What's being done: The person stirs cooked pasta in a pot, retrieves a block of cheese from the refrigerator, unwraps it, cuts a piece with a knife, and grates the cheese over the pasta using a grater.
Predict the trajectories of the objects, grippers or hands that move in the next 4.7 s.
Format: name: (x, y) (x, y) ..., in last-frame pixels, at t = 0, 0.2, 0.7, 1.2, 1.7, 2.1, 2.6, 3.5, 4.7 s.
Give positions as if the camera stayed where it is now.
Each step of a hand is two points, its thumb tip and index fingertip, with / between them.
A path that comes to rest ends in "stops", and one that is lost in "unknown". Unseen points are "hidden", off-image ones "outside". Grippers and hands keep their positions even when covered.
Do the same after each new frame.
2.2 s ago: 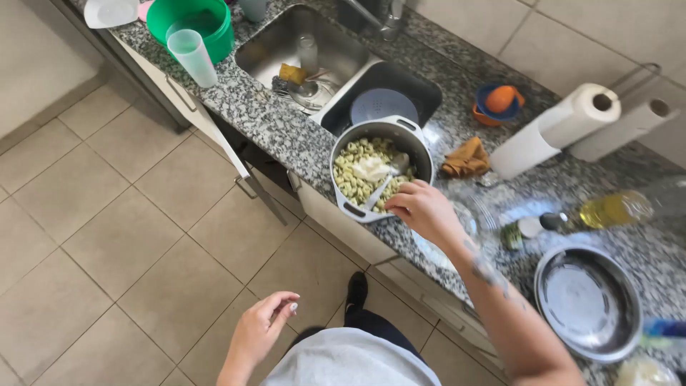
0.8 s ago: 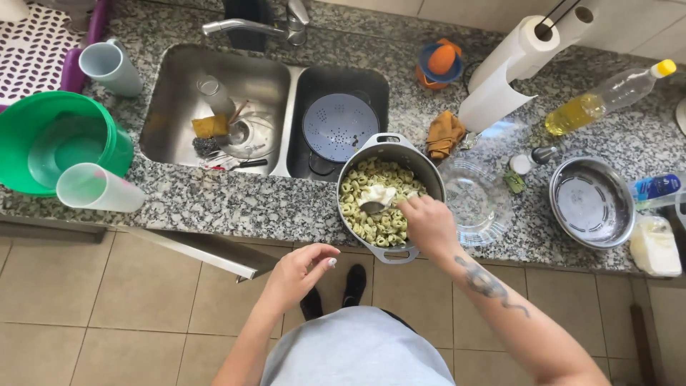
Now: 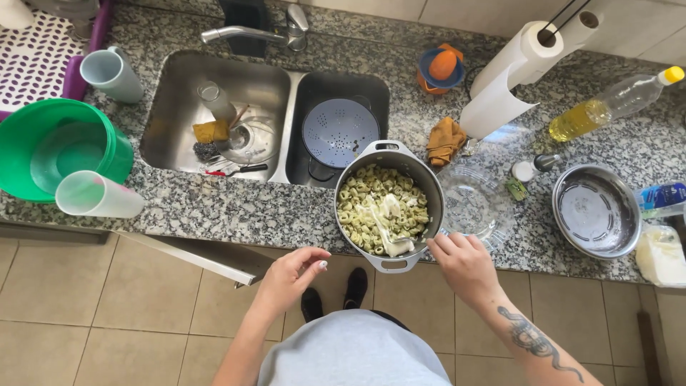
metal spoon: (413, 243) (399, 219) (415, 218) (401, 187) (408, 233) (397, 180) (410, 173) (364, 199) (433, 213)
left hand: (324, 266)/(328, 258) (323, 269)/(328, 260) (344, 250)/(339, 237) (350, 245)/(340, 235) (349, 250)/(337, 240) (343, 252)/(330, 242) (341, 253)/(330, 245) (351, 249)/(327, 213) (345, 251)/(322, 217)
right hand: (435, 247)/(435, 247) (416, 218)/(410, 217) (428, 223)/(428, 217) (413, 193)/(408, 188) (438, 232)/(428, 232) (423, 184)/(419, 183) (440, 182)/(431, 178) (386, 191)/(378, 193) (469, 214)/(455, 215)

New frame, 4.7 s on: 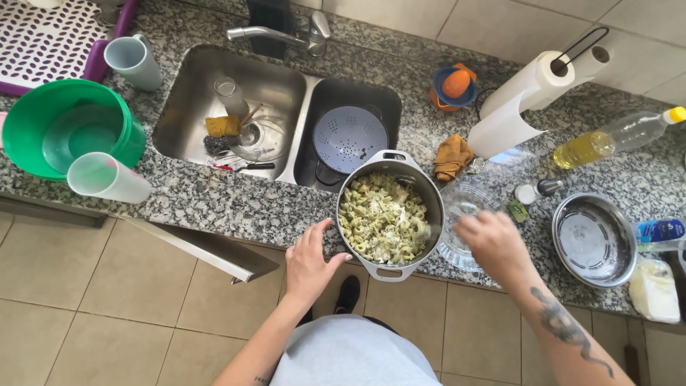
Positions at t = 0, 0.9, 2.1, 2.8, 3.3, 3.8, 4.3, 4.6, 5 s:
metal spoon: (437, 228) (417, 206) (400, 205) (389, 234) (381, 202) (384, 203) (413, 190) (406, 244) (415, 175)
left hand: (348, 257)/(329, 221) (348, 254)/(329, 217) (355, 257)/(335, 214) (357, 262)/(331, 215) (344, 259)/(317, 216) (349, 261)/(324, 217) (358, 266)/(337, 215) stops
right hand: (473, 232)/(459, 232) (437, 220)/(432, 217) (409, 216)/(403, 210) (400, 246)/(396, 242) (401, 214)/(391, 210) (403, 207)/(400, 208) (428, 205)/(428, 208) (414, 240)/(415, 244) (430, 191)/(428, 181)

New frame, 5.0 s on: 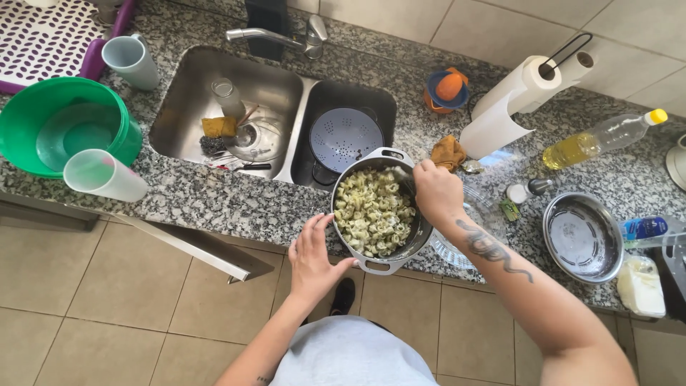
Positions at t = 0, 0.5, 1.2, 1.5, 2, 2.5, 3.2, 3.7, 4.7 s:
metal spoon: (409, 173) (389, 226) (411, 196) (401, 235) (399, 196) (384, 183) (385, 181) (399, 198) (399, 166)
left hand: (356, 263)/(332, 214) (344, 245)/(326, 211) (350, 255)/(329, 214) (352, 254)/(329, 211) (351, 251)/(326, 212) (342, 247)/(321, 213) (343, 248)/(329, 219) (346, 251)/(325, 219) (345, 258)/(326, 219)
right hand: (424, 188)/(423, 179) (392, 226)/(391, 227) (427, 212)/(425, 207) (408, 236)/(406, 239) (403, 198)/(403, 196) (404, 191)/(399, 189) (395, 181)/(393, 181) (406, 200)/(406, 201) (411, 170)/(412, 172)

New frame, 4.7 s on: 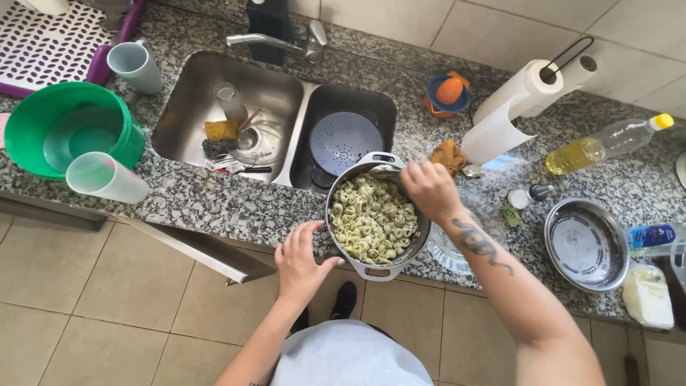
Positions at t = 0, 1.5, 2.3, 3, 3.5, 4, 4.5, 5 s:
metal spoon: (394, 170) (385, 213) (399, 199) (388, 229) (395, 179) (410, 241) (392, 203) (398, 235)
left hand: (338, 262)/(320, 223) (338, 250)/(319, 218) (340, 252)/(318, 219) (343, 256)/(323, 222) (342, 261)/(324, 227) (350, 264)/(331, 226) (351, 265)/(328, 229) (309, 269)/(296, 255)
right hand: (407, 175)/(407, 176) (394, 221)/(385, 214) (419, 206)/(407, 201) (394, 230)/(391, 228) (412, 188)/(408, 188) (413, 243)/(413, 244) (397, 211)/(398, 208) (413, 229)/(411, 237)

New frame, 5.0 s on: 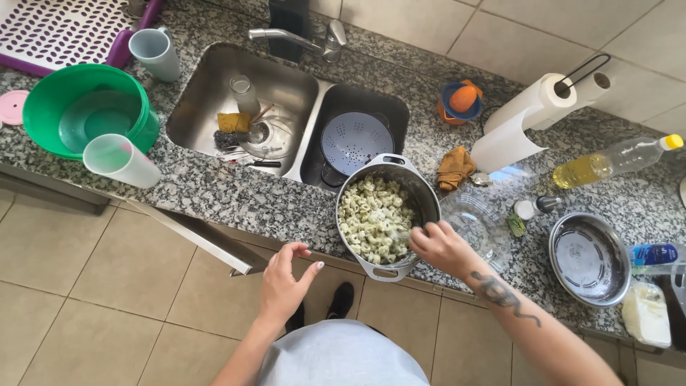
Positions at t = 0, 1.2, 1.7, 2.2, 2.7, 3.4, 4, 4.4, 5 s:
metal spoon: (407, 237) (430, 220) (434, 219) (436, 207) (383, 209) (368, 205) (392, 207) (367, 213) (398, 209)
left hand: (318, 265)/(306, 250) (323, 266)/(313, 251) (322, 266)/(315, 252) (316, 271)/(309, 257) (313, 276)/(305, 263) (312, 274)/(305, 263) (321, 270)/(315, 260) (316, 273)/(309, 263) (312, 274)/(307, 266)
right hand: (423, 232)/(420, 240) (453, 230)/(459, 241) (459, 231)/(473, 244) (456, 216)/(461, 215) (387, 204)/(384, 207) (380, 194)/(373, 199) (410, 206)/(403, 206) (368, 211)/(368, 213) (429, 203)/(416, 205)

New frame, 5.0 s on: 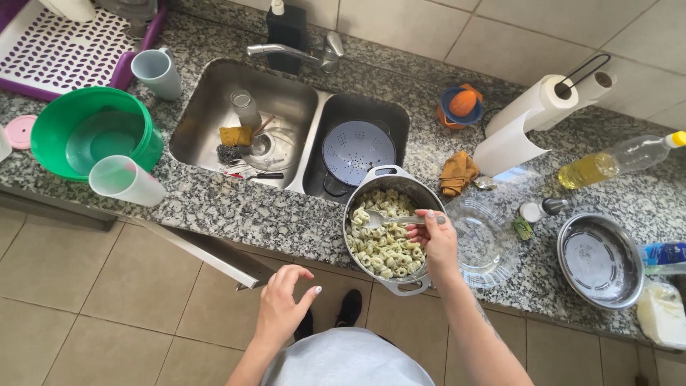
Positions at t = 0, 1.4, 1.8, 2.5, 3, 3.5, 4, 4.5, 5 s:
metal spoon: (399, 220) outside (472, 188) (425, 235) (429, 229) (411, 219) (412, 210) (411, 248) (400, 231)
left hand: (315, 289)/(309, 281) (329, 304)/(328, 301) (334, 299)/(332, 292) (323, 304)/(322, 297) (327, 298)/(327, 291) (326, 297)/(326, 291) (325, 297)/(323, 291) (314, 296)/(313, 289) (311, 298)/(311, 291)
right hand: (430, 212)/(418, 215) outside (506, 181)/(494, 184) (438, 226)/(428, 232) (435, 224)/(432, 231) (419, 216)/(411, 220) (425, 200)/(415, 206) (421, 269)/(416, 263) (407, 244)/(405, 238)

